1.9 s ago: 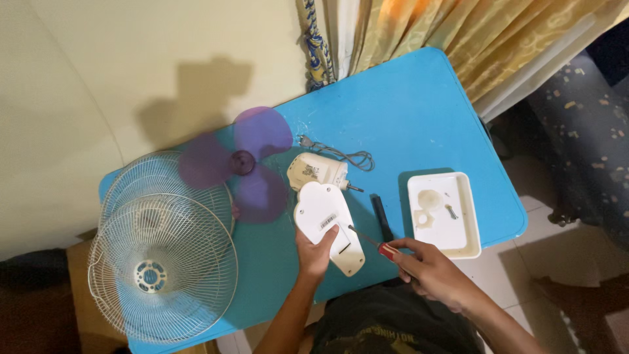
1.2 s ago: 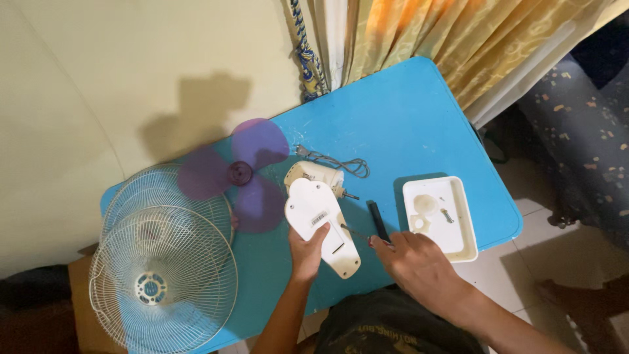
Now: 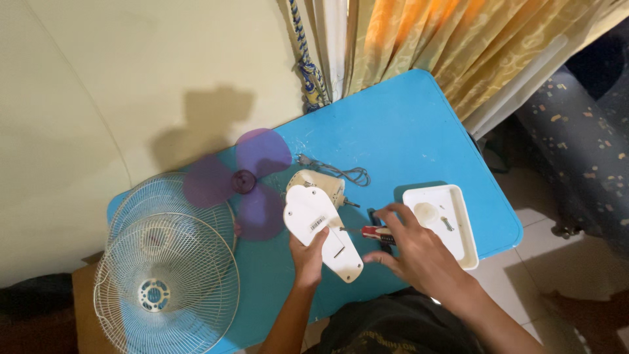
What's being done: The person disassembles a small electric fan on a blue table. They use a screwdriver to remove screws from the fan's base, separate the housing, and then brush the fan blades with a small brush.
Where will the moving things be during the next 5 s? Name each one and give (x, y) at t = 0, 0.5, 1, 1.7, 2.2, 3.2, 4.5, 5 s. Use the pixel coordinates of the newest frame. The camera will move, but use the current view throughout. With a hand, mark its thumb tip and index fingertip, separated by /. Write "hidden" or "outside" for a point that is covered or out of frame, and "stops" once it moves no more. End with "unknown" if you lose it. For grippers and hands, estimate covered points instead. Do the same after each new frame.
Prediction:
screwdriver with flag-pattern handle: (374, 232) (369, 234) (371, 230) (374, 231) (376, 231) (377, 228) (420, 250) (414, 241)
right hand: (365, 257)/(380, 220) (374, 247)/(374, 230) (366, 256)/(368, 216) (380, 239)/(404, 234) (380, 240)/(404, 237) (378, 238)/(402, 223) (361, 233)/(350, 221) (357, 233)/(350, 227)

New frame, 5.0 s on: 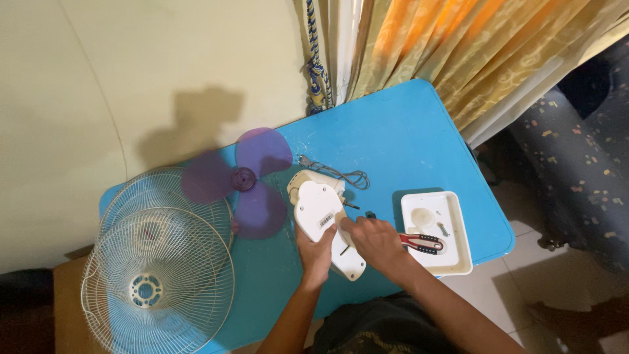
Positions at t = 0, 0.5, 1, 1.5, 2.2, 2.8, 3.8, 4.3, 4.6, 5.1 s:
white fan base with motor housing: (326, 220) (324, 219) (327, 218) (329, 216) (324, 218) (315, 219) (298, 224) (295, 218) (293, 216) (295, 221)
screwdriver with flag-pattern handle: (413, 242) (420, 247) (408, 242) (411, 242) (459, 260) (452, 250) (412, 289) (377, 272) (376, 271) (374, 262)
small metal screw: (347, 227) (347, 225) (347, 224) (350, 224) (434, 208) (441, 205) hidden hidden hidden hidden
left hand: (333, 224)/(312, 206) (330, 224)/(312, 206) (333, 223)/(314, 205) (336, 222)/(316, 205) (329, 223)/(311, 207) (319, 222)/(310, 213) (303, 236)/(291, 229) (308, 235)/(299, 226) (322, 242)/(303, 229) (325, 246)/(304, 239)
right hand: (357, 232)/(351, 226) (356, 228)/(359, 221) (352, 230)/(351, 225) (350, 226)/(357, 228) (433, 209)/(438, 209) (441, 202)/(444, 205) (394, 276)/(390, 267) (375, 283)/(361, 253) (378, 284)/(368, 264) (385, 272)/(368, 256)

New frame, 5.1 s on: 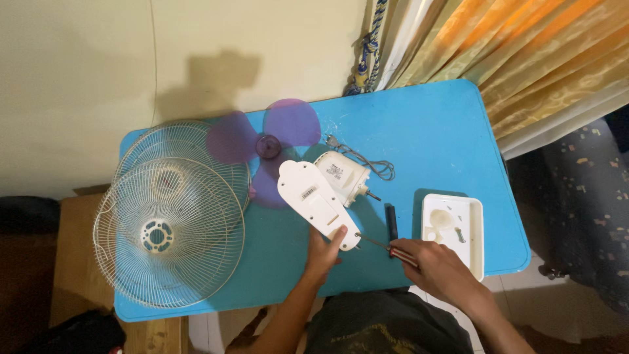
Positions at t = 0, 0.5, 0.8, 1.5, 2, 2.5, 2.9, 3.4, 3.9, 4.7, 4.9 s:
screwdriver with flag-pattern handle: (396, 253) (381, 245) (373, 244) (378, 243) (366, 239) (360, 238) (365, 238) (364, 238) (363, 237) (366, 231) (372, 229)
right hand: (406, 264)/(391, 245) (404, 258)/(383, 239) (393, 258)/(389, 251) (369, 243)/(394, 253) (376, 249)/(369, 243) (368, 255)/(367, 238) (366, 245)/(369, 234) (364, 242)/(369, 232) (374, 243)/(366, 231) (370, 234)/(392, 231) (373, 238)/(375, 222)

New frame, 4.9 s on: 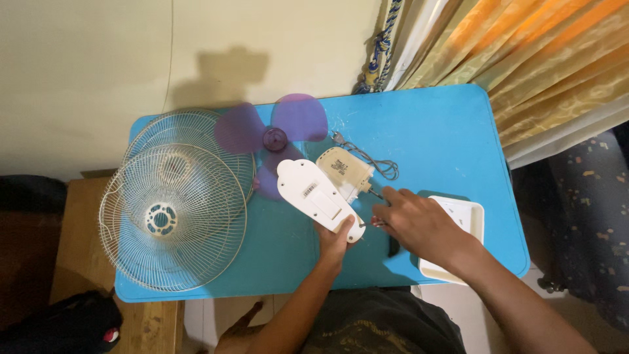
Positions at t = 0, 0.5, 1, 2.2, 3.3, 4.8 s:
left hand: (351, 219)/(328, 213) (351, 218)/(329, 213) (352, 215)/(331, 209) (354, 215)/(336, 208) (353, 217)/(328, 213) (355, 216)/(342, 211)

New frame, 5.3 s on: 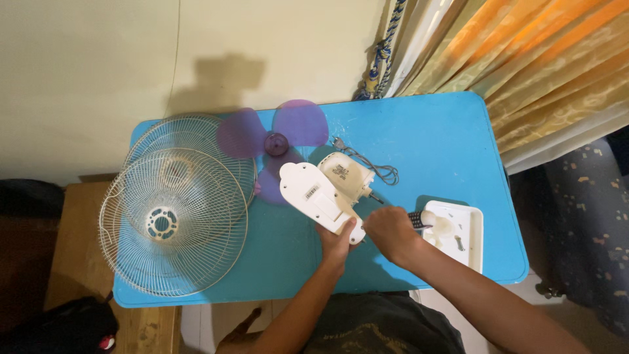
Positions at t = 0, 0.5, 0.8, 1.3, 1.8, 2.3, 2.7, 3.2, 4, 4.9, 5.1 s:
screwdriver with flag-pattern handle: (414, 220) (408, 220) (412, 224) (420, 230) (449, 256) (473, 277) (472, 278) (440, 290) (403, 280) (399, 255) (397, 255)
small metal screw: (363, 226) hidden hidden hidden (439, 219) (462, 222) (465, 224) hidden hidden hidden hidden
right hand: (392, 237)/(385, 235) (365, 230)/(362, 227) (364, 231)/(360, 224) (367, 231)/(363, 221) (440, 219)/(445, 217) (463, 222)/(466, 224) (466, 223)/(469, 225) (439, 235)/(435, 237) (404, 302)/(392, 271) (406, 267)/(390, 250) (402, 266)/(388, 249)

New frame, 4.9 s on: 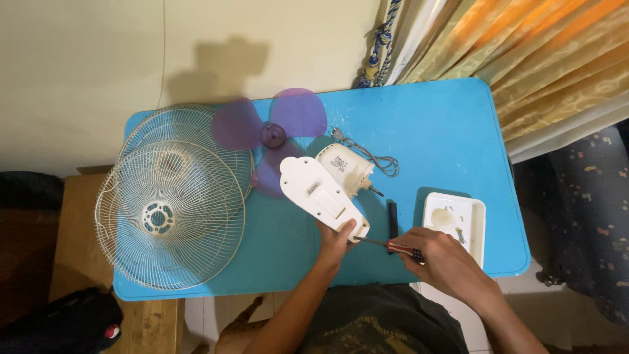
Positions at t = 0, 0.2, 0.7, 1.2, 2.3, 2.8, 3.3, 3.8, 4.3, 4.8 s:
screwdriver with flag-pattern handle: (399, 249) (397, 249) (380, 245) (373, 241) (377, 236) stops
right hand: (406, 261)/(390, 244) (401, 260)/(387, 243) (380, 249)/(395, 250) (388, 256)/(382, 243) (378, 260)/(376, 222) (382, 248)/(377, 221) (384, 246)/(378, 218) (385, 249)/(382, 215) (388, 240)/(384, 216) (381, 249)/(384, 222)

